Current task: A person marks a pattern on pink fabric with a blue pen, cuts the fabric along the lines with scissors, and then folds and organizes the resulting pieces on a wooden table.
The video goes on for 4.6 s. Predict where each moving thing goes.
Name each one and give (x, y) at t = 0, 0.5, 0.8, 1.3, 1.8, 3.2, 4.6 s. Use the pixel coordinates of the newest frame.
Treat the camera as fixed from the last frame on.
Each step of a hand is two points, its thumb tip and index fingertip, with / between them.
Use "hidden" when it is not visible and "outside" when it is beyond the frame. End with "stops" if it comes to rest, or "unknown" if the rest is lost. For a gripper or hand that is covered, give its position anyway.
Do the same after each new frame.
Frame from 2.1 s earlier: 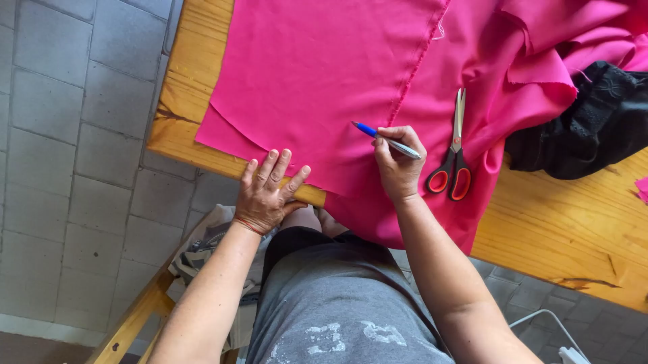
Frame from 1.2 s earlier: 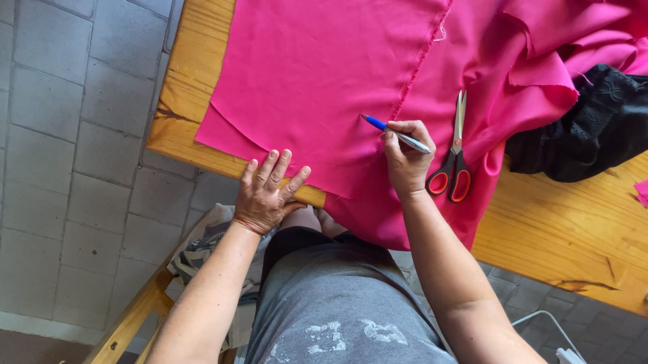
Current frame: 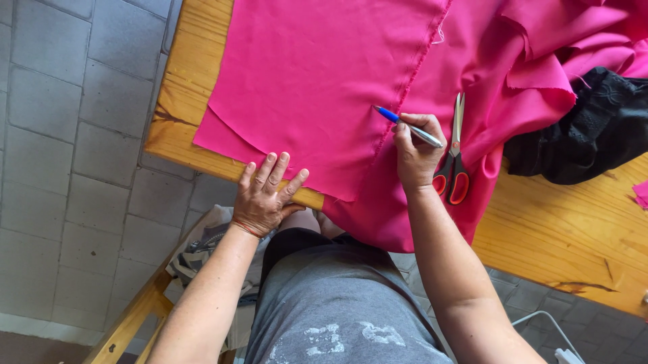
blue and silver pen: (408, 125) (413, 122) (422, 117) (425, 114) (421, 115) (494, 123) (468, 138)
scissors with black and red handles: (455, 153) (455, 153) (455, 153) (455, 153) (455, 153) (455, 153) (399, 195)
left hand: (309, 208)/(308, 173) (309, 208)/(308, 172) (308, 208)/(308, 173) (309, 208)/(307, 172) (308, 209)/(307, 173) (309, 210)/(308, 173) (234, 184)/(257, 122)
right hand: (400, 121)/(402, 116) (405, 117)/(407, 114) (415, 111)/(417, 108) (418, 108)/(420, 104) (414, 109)/(416, 106) (471, 124)/(492, 144) (386, 241)/(403, 224)

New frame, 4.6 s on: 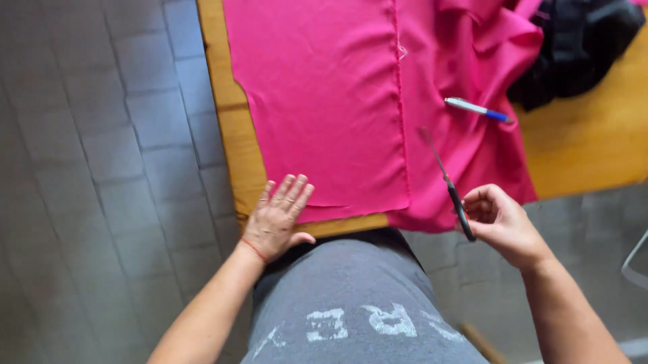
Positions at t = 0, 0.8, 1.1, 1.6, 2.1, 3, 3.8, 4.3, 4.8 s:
scissors with black and red handles: (449, 185) (334, 258) (319, 268) (325, 261) (320, 249) (330, 238) (332, 229) (334, 224) (334, 224)
left hand: (316, 242)/(310, 188) (292, 249)/(322, 203) (289, 246)/(319, 200) (285, 245)/(319, 205) stops
right hand: (459, 225)/(465, 205) (312, 292)/(331, 279) (300, 302)/(314, 292) (299, 291)/(305, 283) (312, 273)/(301, 274) (312, 260)/(311, 262) (313, 247)/(315, 252) (315, 242)/(315, 244) (314, 241)/(314, 247)

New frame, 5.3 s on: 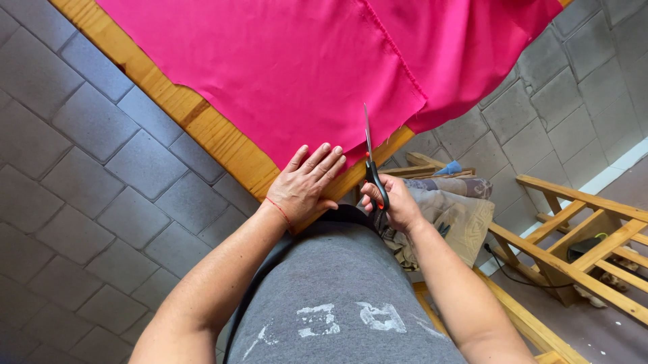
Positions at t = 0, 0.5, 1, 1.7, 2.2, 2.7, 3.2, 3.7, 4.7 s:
scissors with black and red handles: (370, 157) (371, 153) (372, 148) (371, 140) (371, 133) (371, 126) (372, 121) (372, 117) (370, 104)
right hand: (359, 184)/(363, 192) (360, 180)/(364, 189) (365, 173)/(369, 185) (364, 165)/(369, 179) (364, 156)/(369, 172) (364, 150)/(369, 167) (364, 143)/(368, 162) (364, 140)/(368, 158) (361, 125)/(370, 145)

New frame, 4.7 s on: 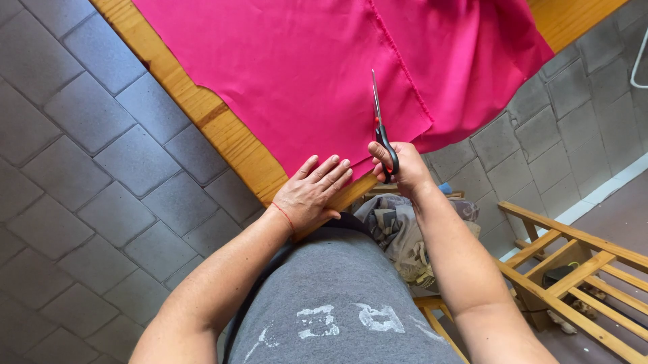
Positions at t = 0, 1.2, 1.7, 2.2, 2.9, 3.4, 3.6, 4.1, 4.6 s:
scissors with black and red handles: (379, 121) (378, 110) (378, 102) (378, 96) (377, 88) (379, 83) (378, 83) (377, 76) (377, 70)
right hand: (369, 141)/(374, 160) (369, 128)/(375, 148) (369, 121)/(374, 143) (368, 114)/(373, 137) (367, 107)/(373, 130) (368, 101)/(374, 125) (369, 102)/(376, 125) (366, 93)/(373, 118) (367, 86)/(372, 112)

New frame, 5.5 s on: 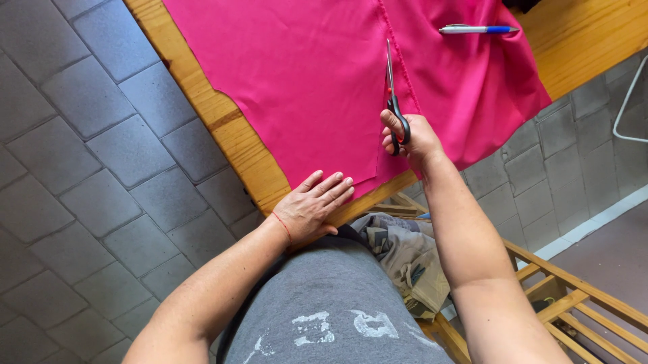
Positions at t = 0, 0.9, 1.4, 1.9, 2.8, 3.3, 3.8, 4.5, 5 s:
scissors with black and red handles: (392, 93) (398, 88) (398, 89) (403, 88) (403, 76) (400, 71) (399, 64) (394, 49) (391, 41)
left hand: (336, 236)/(354, 190) (338, 242)/(354, 188) (371, 187)/(383, 121) (375, 188)/(387, 124) stops
right hand: (381, 108)/(385, 131) (387, 103)/(394, 125) (391, 107)/(395, 128) (397, 111)/(404, 129) (397, 101)/(406, 117) (395, 97)/(404, 113) (394, 90)/(403, 107) (390, 73)/(398, 93) (386, 66)/(396, 87)

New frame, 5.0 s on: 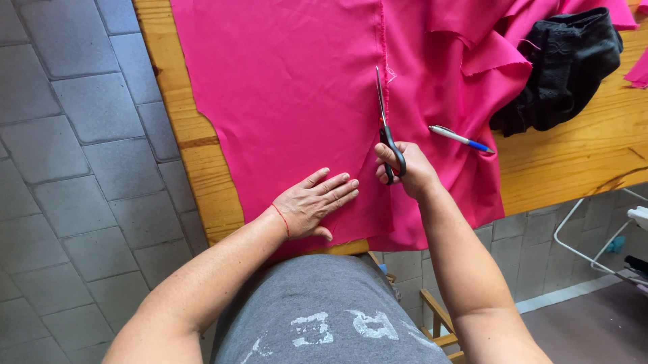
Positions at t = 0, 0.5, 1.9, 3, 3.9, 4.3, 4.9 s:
scissors with black and red handles: (384, 121) (384, 114) (382, 89) (380, 72) (379, 60) (379, 53) (378, 44)
right hand: (372, 142)/(376, 161) (373, 134)/(377, 155) (369, 109)/(373, 132) (368, 90)/(373, 116) (366, 78)/(371, 106) (365, 74)/(372, 101) (366, 64)/(373, 92)

